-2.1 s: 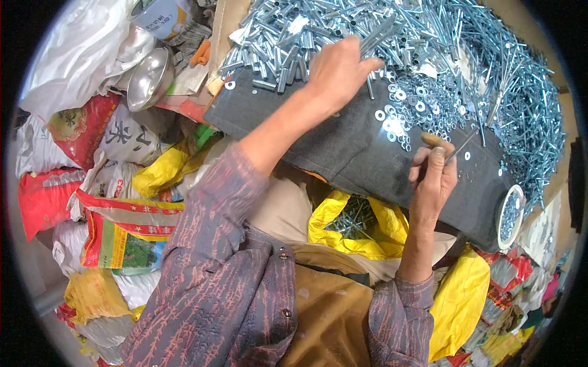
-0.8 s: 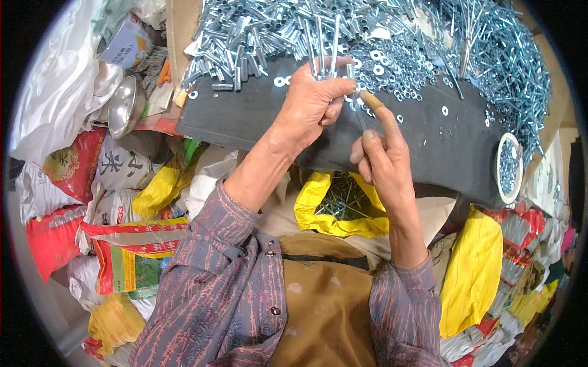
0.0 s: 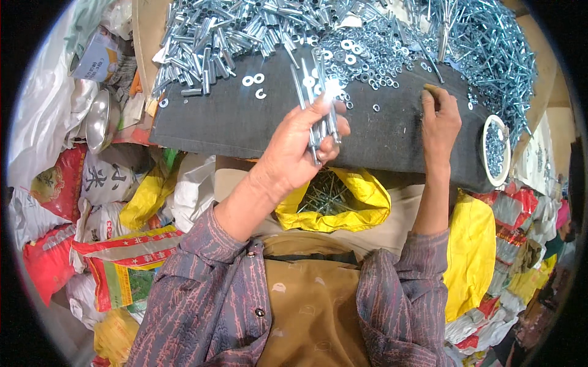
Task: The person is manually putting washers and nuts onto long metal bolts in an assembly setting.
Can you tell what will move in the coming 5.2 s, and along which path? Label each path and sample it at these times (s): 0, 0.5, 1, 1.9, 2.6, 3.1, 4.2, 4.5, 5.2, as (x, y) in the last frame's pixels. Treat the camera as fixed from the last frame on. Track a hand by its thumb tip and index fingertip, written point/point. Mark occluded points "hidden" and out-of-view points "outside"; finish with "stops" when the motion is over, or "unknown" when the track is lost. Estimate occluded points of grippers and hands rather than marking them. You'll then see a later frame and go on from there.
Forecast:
long metal bolt with sleeve: (329, 103) (335, 111) (367, 116) (391, 142) (373, 112) (363, 112) (361, 109) (362, 108) (367, 108)
long metal bolt with sleeve: hidden hidden (345, 109) (371, 124) (347, 106) (340, 103) (337, 99) (341, 95) (344, 98)
long metal bolt with sleeve: hidden hidden (337, 113) (360, 129) (337, 106) (332, 106) (329, 103) (333, 98) (336, 104)
long metal bolt with sleeve: hidden hidden (330, 116) (351, 128) (328, 110) (323, 108) (321, 104) (324, 102) (328, 105)
small metal washers: hidden hidden hidden (414, 113) (360, 132) (354, 133) (351, 126) (355, 122) (357, 126)
left hand: (321, 97)/(338, 110) (334, 113)/(349, 111) (352, 143)/(357, 144) (366, 159)/(372, 169) (355, 140)/(359, 142) (349, 137)/(353, 140) (343, 127)/(351, 134) (348, 124)/(355, 131) (351, 130)/(357, 135)
right hand: (427, 93)/(428, 89) (401, 85)/(401, 79) (399, 92)/(405, 88) (417, 120)/(419, 112) (416, 76)/(411, 65) (445, 44)/(447, 36) (443, 78)/(446, 67) (444, 77)/(449, 70) (433, 87)/(436, 73)

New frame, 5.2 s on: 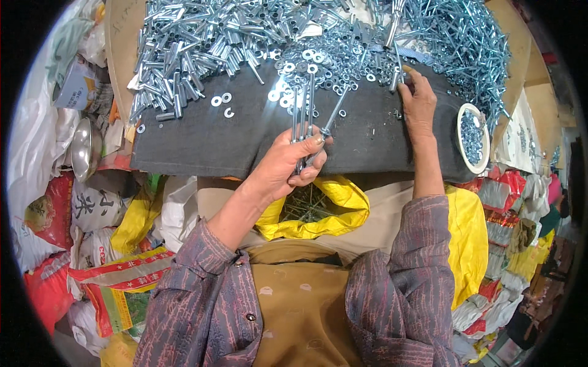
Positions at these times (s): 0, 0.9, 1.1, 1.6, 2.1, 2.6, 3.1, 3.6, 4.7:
long metal bolt with sleeve: (334, 114) (352, 148) (353, 152) (357, 151) (363, 146) (366, 149) (364, 145) (353, 143) hidden
long metal bolt with sleeve: (311, 106) (336, 131) (333, 134) (331, 127) (317, 127) (325, 131) (318, 131) hidden (292, 120)
long metal bolt with sleeve: (303, 113) (324, 134) (321, 136) (320, 130) (306, 131) (313, 134) (308, 132) hidden (272, 126)
long metal bolt with sleeve: (295, 115) (314, 134) (311, 136) (308, 129) (296, 135) (304, 136) (300, 134) hidden (259, 131)
small metal washers: (325, 132) (336, 161) (334, 166) (334, 166) (339, 157) (348, 159) (347, 158) hidden hidden
small metal nut: hidden (371, 130) (375, 134) (342, 160) (346, 154) (355, 155) (352, 154) hidden hidden
left hand: (319, 137)/(327, 141) (333, 165)/(328, 163) (328, 168)/(325, 168) (327, 171)/(327, 173) (325, 166)/(324, 166) (328, 168)/(322, 170) (324, 167)/(320, 170) (317, 170)/(310, 164) (288, 152)/(299, 150)
right hand: (403, 84)/(405, 70) (376, 124)/(380, 121) (378, 131)/(383, 127) (347, 157)/(350, 145) (352, 151)/(352, 142) (382, 131)/(378, 113) (362, 138)/(352, 119) (344, 148)/(340, 150) (347, 91)/(349, 87)

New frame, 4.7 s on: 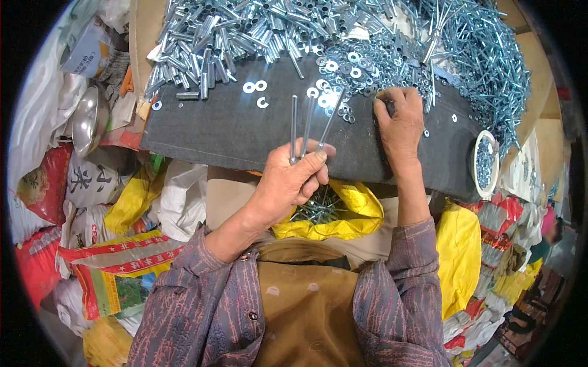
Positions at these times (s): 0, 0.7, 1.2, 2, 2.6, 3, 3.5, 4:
long metal bolt with sleeve: (330, 122) (337, 124) (340, 123) (344, 124) (356, 157) (367, 148) (367, 154) (366, 154)
long metal bolt with sleeve: (308, 126) (312, 130) (314, 130) (318, 128) (334, 154) (333, 144) (340, 151) (340, 150)
long metal bolt with sleeve: (294, 128) (300, 131) (302, 130) (305, 129) (322, 155) (316, 145) (328, 148) (327, 147)
small metal washers: hidden hidden hidden hidden (385, 144) (344, 167) (349, 174) (348, 172)
left hand: (323, 155)/(331, 154) (325, 156)/(332, 155) (327, 156)/(334, 156) (329, 155)/(335, 157) (333, 175)/(329, 164) (342, 173)/(344, 175) (345, 177)/(346, 180) (344, 177)/(344, 179)
right hand: (381, 101)/(385, 97) (372, 99)/(373, 92) (378, 105)/(381, 101) (370, 102)/(375, 96) (394, 135)/(387, 132) (412, 104)/(416, 93) (423, 107)/(426, 105) (406, 128)/(404, 122)

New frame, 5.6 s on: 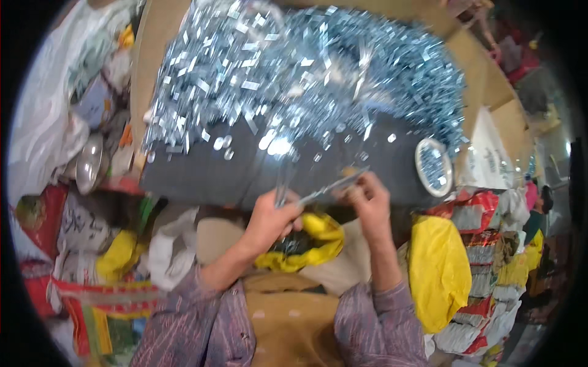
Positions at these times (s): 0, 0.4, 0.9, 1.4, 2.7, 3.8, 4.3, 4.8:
long metal bolt with sleeve: (333, 186) (325, 189) (320, 180) (315, 183) hidden hidden hidden hidden
long metal bolt with sleeve: hidden hidden (276, 176) hidden (287, 181) (300, 186) (303, 184) (298, 190)
long metal bolt with sleeve: (281, 182) (276, 187) (270, 179) hidden (268, 181) (277, 183) (274, 179) (273, 185)
small metal washers: hidden hidden hidden hidden hidden (311, 165) (288, 200) (287, 205)
left hand: (301, 208)/(300, 210) (296, 208)/(294, 210) (293, 203)/(291, 205) (289, 204)/(284, 203) (275, 199)/(283, 197) (282, 204)/(288, 208) (283, 203)/(282, 207) (283, 207)/(283, 210)
right hand: (348, 187)/(345, 171) (337, 182)/(329, 173) (326, 184)/(323, 170) (308, 187)/(305, 186) (322, 135)/(324, 130) (315, 166)/(314, 162) (350, 140)/(355, 128) (357, 138)/(361, 135)

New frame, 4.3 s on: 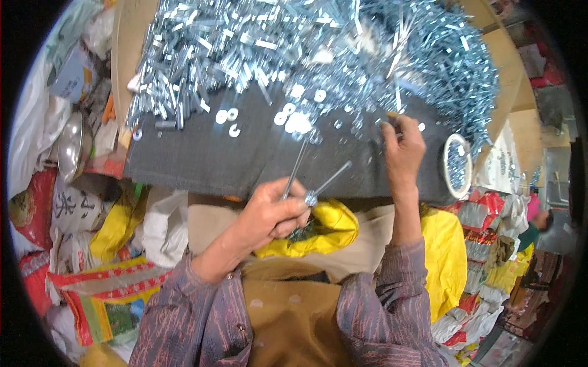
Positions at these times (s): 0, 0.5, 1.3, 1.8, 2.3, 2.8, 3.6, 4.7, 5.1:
long metal bolt with sleeve: (330, 180) (321, 183) (332, 200) (324, 203) (335, 197) (342, 190) (331, 176) hidden hidden
long metal bolt with sleeve: (295, 170) (292, 175) (304, 186) (301, 186) (303, 180) (290, 181) (282, 170) (282, 184) (276, 168)
small metal washers: (311, 198) (306, 199) (314, 215) (305, 215) (312, 207) (320, 198) (316, 184) hidden hidden
left hand: (304, 202)/(301, 206) (301, 203)/(301, 205) (307, 213)/(305, 216) (301, 217)/(301, 219) (305, 209)/(307, 210) (304, 202)/(304, 203) (296, 195)/(295, 197) (279, 196)/(296, 187) (274, 185)/(292, 177)
right hand: (384, 128)/(391, 116) (388, 125)/(392, 122) (357, 195)/(357, 189) (346, 197)/(349, 186) (332, 201)/(335, 190) (329, 193)/(332, 186) (357, 183)/(347, 168) (317, 206)/(318, 186) (341, 147)/(348, 142)

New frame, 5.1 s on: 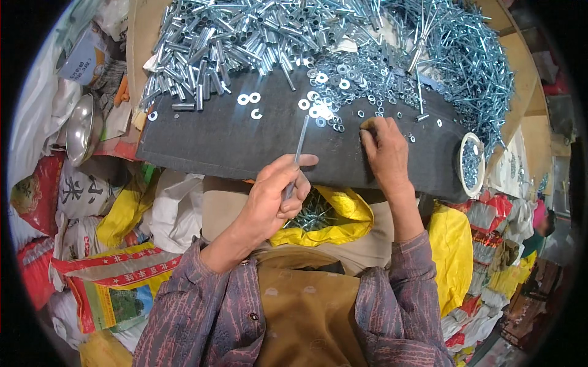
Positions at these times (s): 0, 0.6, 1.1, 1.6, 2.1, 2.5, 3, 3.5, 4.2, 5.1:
long metal bolt with sleeve: (299, 151) (300, 150) (311, 157) (336, 168) (343, 168) (346, 167) (351, 152) (341, 145) (358, 172) (384, 178)
small metal washers: hidden hidden hidden (359, 147) (370, 153) (367, 152) hidden hidden hidden (355, 186)
small metal nut: hidden hidden hidden hidden hidden hidden hidden hidden (381, 160) (367, 184)
left hand: (297, 168)/(314, 161) (297, 168)/(314, 164) (304, 172)/(321, 172) (320, 185)/(327, 176) (329, 183)/(335, 176) (329, 182)/(335, 178) (336, 175)/(339, 169) (327, 147)/(342, 161) (336, 184)/(336, 188) (343, 186)/(345, 200)
right hand: (364, 134)/(371, 130) (372, 132)/(368, 123) (367, 127)/(370, 121) (363, 148)/(363, 144) (381, 144)/(373, 142) (376, 142)/(363, 143) (408, 114)/(410, 105) (414, 94)/(416, 91) (384, 164)/(384, 153) (372, 183)/(369, 172)

